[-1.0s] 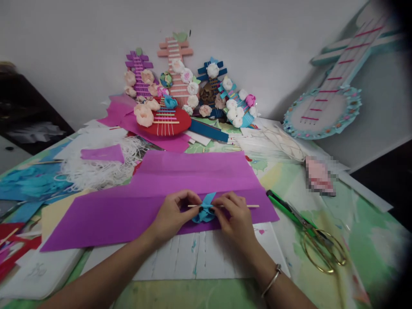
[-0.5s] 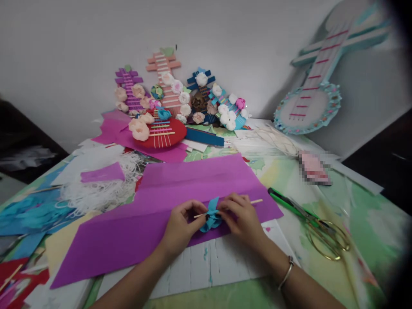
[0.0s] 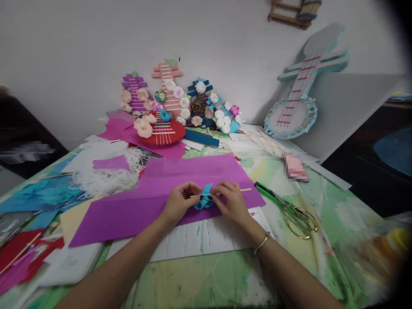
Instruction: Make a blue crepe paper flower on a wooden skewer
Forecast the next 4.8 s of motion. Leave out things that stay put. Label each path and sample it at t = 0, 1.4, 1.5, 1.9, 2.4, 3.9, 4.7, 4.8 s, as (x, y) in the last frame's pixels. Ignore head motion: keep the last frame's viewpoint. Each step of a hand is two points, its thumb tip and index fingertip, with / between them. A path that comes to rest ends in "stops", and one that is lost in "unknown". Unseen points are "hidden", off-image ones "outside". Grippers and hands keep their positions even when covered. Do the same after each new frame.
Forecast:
left hand: (204, 197)/(200, 193) (207, 200)/(202, 194) (206, 199)/(201, 194) (206, 200)/(201, 194) (205, 203)/(199, 196) (204, 202)/(209, 200) (200, 202)/(203, 206) (200, 202)/(203, 205)
right hand: (213, 195)/(211, 195) (215, 195)/(213, 195) (215, 195)/(213, 194) (214, 197)/(208, 193) (213, 198)/(211, 197) (211, 199)/(214, 202) (210, 200)/(210, 205) (209, 200)/(209, 204)

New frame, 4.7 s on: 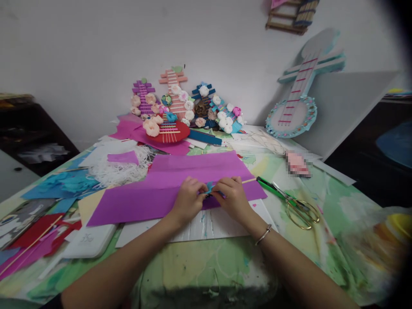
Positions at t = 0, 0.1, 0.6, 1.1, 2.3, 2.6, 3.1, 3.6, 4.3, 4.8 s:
blue crepe paper flower: (209, 189) (209, 189) (208, 186) (208, 186) (208, 187) (207, 185) (220, 203) (218, 207) stops
wooden skewer: (228, 186) (228, 187) (225, 185) (224, 186) (226, 185) (234, 174) (231, 187) (226, 191) (223, 194) (221, 195)
left hand: (204, 191)/(207, 194) (204, 192)/(207, 194) (200, 188)/(203, 191) (200, 189)/(203, 190) (200, 192)/(201, 191) (201, 192)/(200, 191) (214, 208)/(210, 204) (215, 197)/(213, 203) (214, 198)/(211, 190) (215, 200)/(212, 192)
right hand: (213, 190)/(214, 194) (213, 189)/(212, 193) (216, 186)/(215, 189) (216, 185)/(215, 188) (220, 185)/(219, 187) (237, 176)/(234, 177) (220, 195)/(215, 192) (216, 194)/(216, 194) (215, 193)/(214, 193) (218, 195)/(218, 192)

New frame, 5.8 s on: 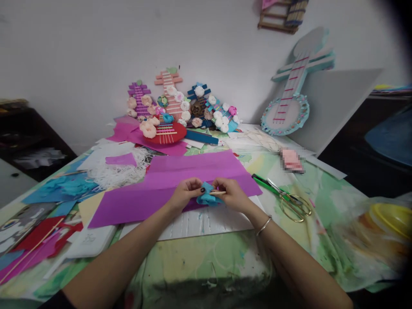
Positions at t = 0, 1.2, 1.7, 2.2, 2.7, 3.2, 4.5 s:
wooden skewer: (220, 193) (230, 179) (220, 186) (217, 185) (217, 186) stops
left hand: (208, 190)/(204, 189) (207, 193)/(206, 185) (207, 193)/(208, 183) (204, 188)/(202, 179) (206, 193)/(204, 181) (206, 187)/(205, 183) (208, 190)/(206, 187)
right hand: (212, 193)/(214, 193) (216, 184)/(218, 185) (215, 184)/(212, 185) (217, 184)/(211, 186) (218, 187)/(206, 182) (214, 189)/(203, 183) (214, 187)/(215, 193)

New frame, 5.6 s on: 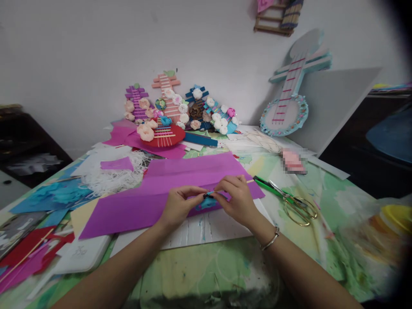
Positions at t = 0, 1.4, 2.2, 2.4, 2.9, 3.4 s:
blue crepe paper flower: (207, 202) (207, 191) (205, 200) (204, 205) (204, 199) (202, 200)
wooden skewer: (220, 190) (220, 190) (219, 192) (218, 193) (215, 184) (210, 179)
left hand: (206, 195)/(208, 191) (201, 196)/(206, 196) (200, 198)/(206, 199) (199, 199)/(205, 201) (200, 196)/(204, 196) (201, 193)/(204, 193)
right hand: (214, 192)/(216, 194) (212, 191)/(213, 195) (210, 194)/(211, 197) (210, 196)/(210, 197) (215, 192)/(208, 191) (207, 195)/(206, 195)

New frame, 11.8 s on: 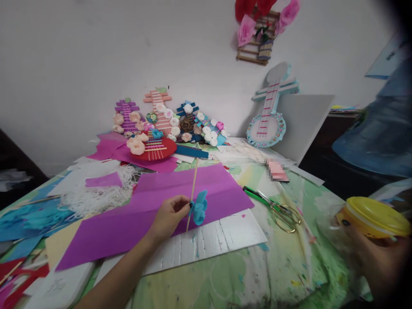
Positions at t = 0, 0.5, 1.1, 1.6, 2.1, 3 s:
blue crepe paper flower: (200, 209) (201, 207) (205, 218) (205, 221) (205, 226) (197, 212)
wooden skewer: (192, 195) (192, 193) (201, 200) (204, 201) (213, 196) (208, 177)
left hand: (194, 205)/(192, 206) (194, 205)/(192, 205) (202, 212)/(196, 213) (203, 215)/(197, 215) (202, 216)/(197, 216) (191, 206)/(190, 205)

